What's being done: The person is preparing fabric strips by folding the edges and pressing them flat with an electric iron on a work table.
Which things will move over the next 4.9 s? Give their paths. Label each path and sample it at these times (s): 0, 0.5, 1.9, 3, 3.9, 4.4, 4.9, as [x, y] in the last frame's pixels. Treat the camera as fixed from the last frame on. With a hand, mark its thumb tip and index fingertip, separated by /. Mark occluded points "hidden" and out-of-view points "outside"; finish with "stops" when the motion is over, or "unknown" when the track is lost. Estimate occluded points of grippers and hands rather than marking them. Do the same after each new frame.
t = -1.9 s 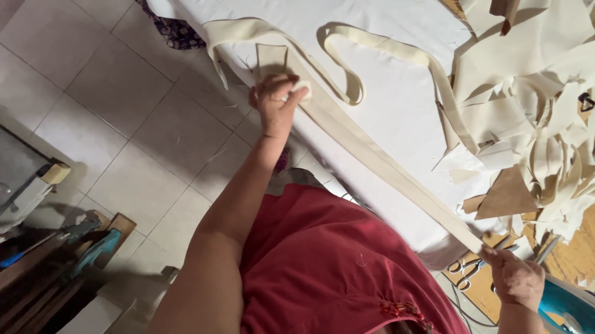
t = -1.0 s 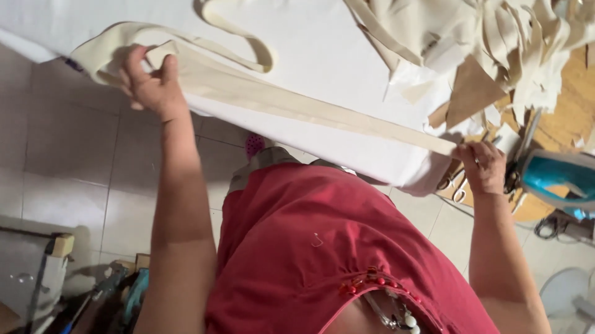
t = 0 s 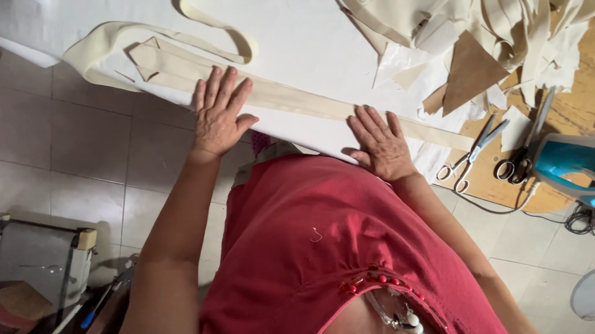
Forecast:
teal electric iron: [567, 165] [567, 165] [351, 126] [238, 98] [192, 79] [360, 189] [372, 203]
long narrow cream fabric strip: [232, 35] [232, 35] [232, 35] [232, 35] [235, 24] outside outside
left hand: [264, 119]/[251, 80] [308, 143]/[298, 111] [270, 118]/[255, 83] [195, 97]/[156, 67] [93, 40]/[75, 32] outside [246, 95]/[235, 69]
right hand: [347, 156]/[350, 117] [545, 182]/[565, 194] [345, 127]/[380, 124] [223, 97]/[267, 87] [175, 76]/[228, 81] [358, 194]/[377, 200] [367, 208]/[386, 229]

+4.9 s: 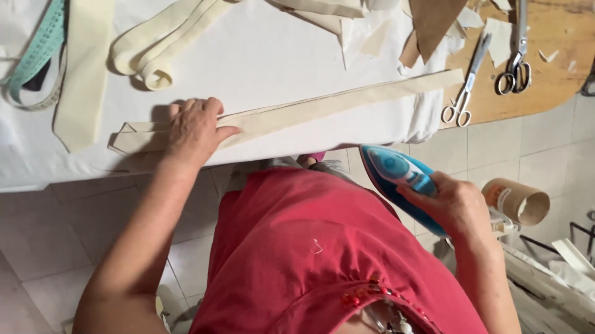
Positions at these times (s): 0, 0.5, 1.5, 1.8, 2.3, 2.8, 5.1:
teal electric iron: [404, 186] [355, 165] [304, 135] [252, 131] [255, 130] [391, 157] [557, 18]
cream necktie: [284, 114] [207, 125] [88, 142] [88, 142] [88, 142] [130, 136] [160, 108]
cream necktie: [86, 70] [86, 70] [86, 70] [86, 70] [86, 70] [86, 70] outside
left hand: [240, 134]/[219, 115] [106, 150]/[82, 130] [186, 166]/[155, 134] [181, 171]/[147, 143] [171, 167]/[142, 146] [177, 167]/[150, 145] unknown
right hand: [401, 190]/[426, 200] [345, 186]/[375, 181] [285, 162]/[303, 148] [221, 166]/[245, 147] [223, 163]/[251, 147] [374, 166]/[387, 158] outside

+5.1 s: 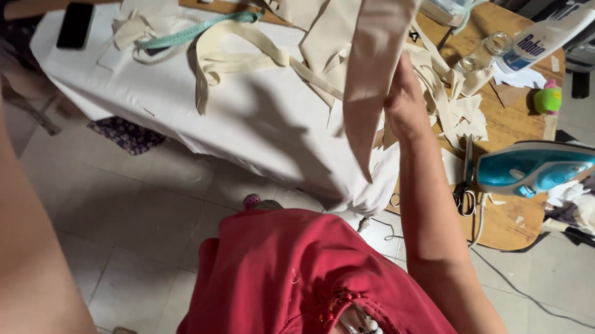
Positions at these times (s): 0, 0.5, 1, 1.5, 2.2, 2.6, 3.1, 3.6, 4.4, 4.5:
cream necktie: [237, 58] [237, 58] [237, 58] [237, 58] [237, 58] [182, 64] [232, 57] stops
cream necktie: [374, 60] [277, 119] [237, 109] [238, 138] [233, 138] [224, 123] [235, 111] [226, 108] stops
right hand: [386, 113]/[380, 39] [317, 166]/[272, 179] [329, 165]/[325, 161] [331, 156]/[343, 152] [338, 158]/[350, 154] [337, 158]/[347, 156] [357, 145]/[373, 141] [348, 162]/[355, 171] [339, 160]/[351, 158] [337, 157]/[348, 154]

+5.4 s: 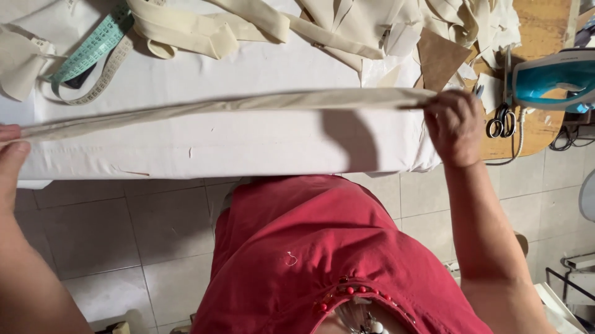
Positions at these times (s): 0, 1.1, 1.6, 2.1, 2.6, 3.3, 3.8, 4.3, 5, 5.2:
teal electric iron: [555, 82] [555, 82] [555, 82] [555, 82] [555, 82] [555, 82] [555, 82] [555, 82] [454, 133] [395, 150]
cream necktie: [237, 104] [232, 138] [228, 137] [242, 134] [238, 136] [220, 134] stops
right hand: [420, 104]/[426, 104] [377, 127]/[384, 105] [373, 121]/[385, 110] [409, 118]/[413, 112] [395, 121]/[411, 127] [356, 176]/[378, 125] [428, 163]/[450, 140] [550, 110]/[592, 106] [466, 148]/[491, 153] [402, 160]/[428, 159]

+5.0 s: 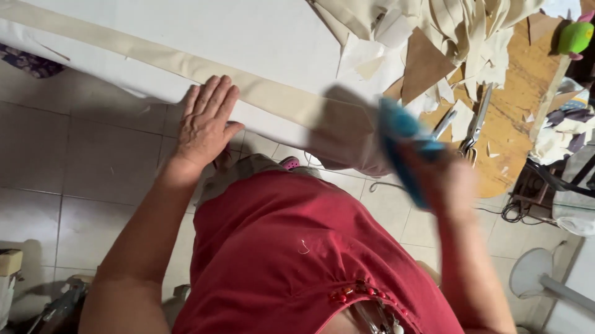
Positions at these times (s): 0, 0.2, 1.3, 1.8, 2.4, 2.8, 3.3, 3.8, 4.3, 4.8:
teal electric iron: [411, 150] [352, 149] [355, 156] [374, 214] [365, 136] [305, 115] [320, 107] [310, 112] [289, 101] [272, 99]
cream necktie: [191, 67] [191, 67] [191, 67] [191, 67] [191, 67] [191, 67] [196, 63] [184, 62] [180, 58] [144, 51]
left hand: [243, 125]/[237, 88] [244, 124]/[235, 87] [290, 141]/[306, 109] [293, 143]/[307, 105] [200, 82]/[170, 39] [160, 69]/[120, 29] [147, 55]/[129, 33] [127, 33]/[113, 33] [136, 36]/[114, 29] [77, 42]/[65, 33]
right hand: [408, 150]/[432, 167] [344, 143]/[371, 153] [341, 109]/[365, 141] [353, 173]/[376, 208] [333, 117]/[366, 123] [250, 107]/[291, 106] [247, 91]/[291, 97] [225, 87]/[272, 94] [187, 77]/[233, 74] [157, 70]/[207, 68]

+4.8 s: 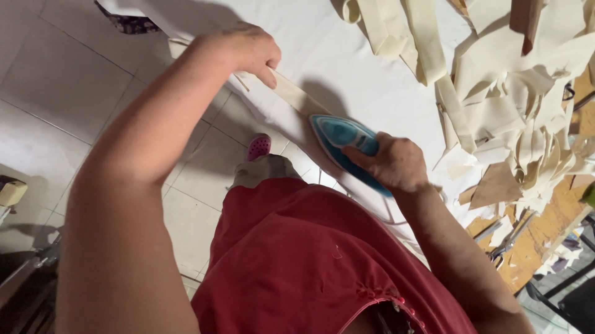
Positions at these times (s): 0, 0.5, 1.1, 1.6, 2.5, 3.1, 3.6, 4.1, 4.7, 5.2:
teal electric iron: [351, 151] [342, 139] [334, 129] [313, 113] [325, 116] [376, 181] [338, 144] [233, 45] [356, 154] [359, 145]
cream necktie: [297, 97] [291, 83] [279, 74] [271, 66] [275, 66] [306, 76] stops
left hand: [272, 88]/[263, 75] [268, 67]/[260, 48] [268, 65]/[258, 47] [262, 62]/[259, 49] [253, 53]/[244, 38] [230, 48]/[223, 29] [227, 101]/[221, 102] [186, 180]/[187, 184] [247, 89]/[232, 64] [244, 77]/[241, 83]
right hand: [346, 149]/[374, 153] [336, 136]/[367, 143] [325, 127]/[358, 131] [303, 113]/[342, 117] [317, 118]/[353, 125] [371, 184]/[398, 200] [334, 151]/[363, 160] [212, 41]/[260, 37] [346, 147]/[381, 160] [354, 134]/[383, 150]

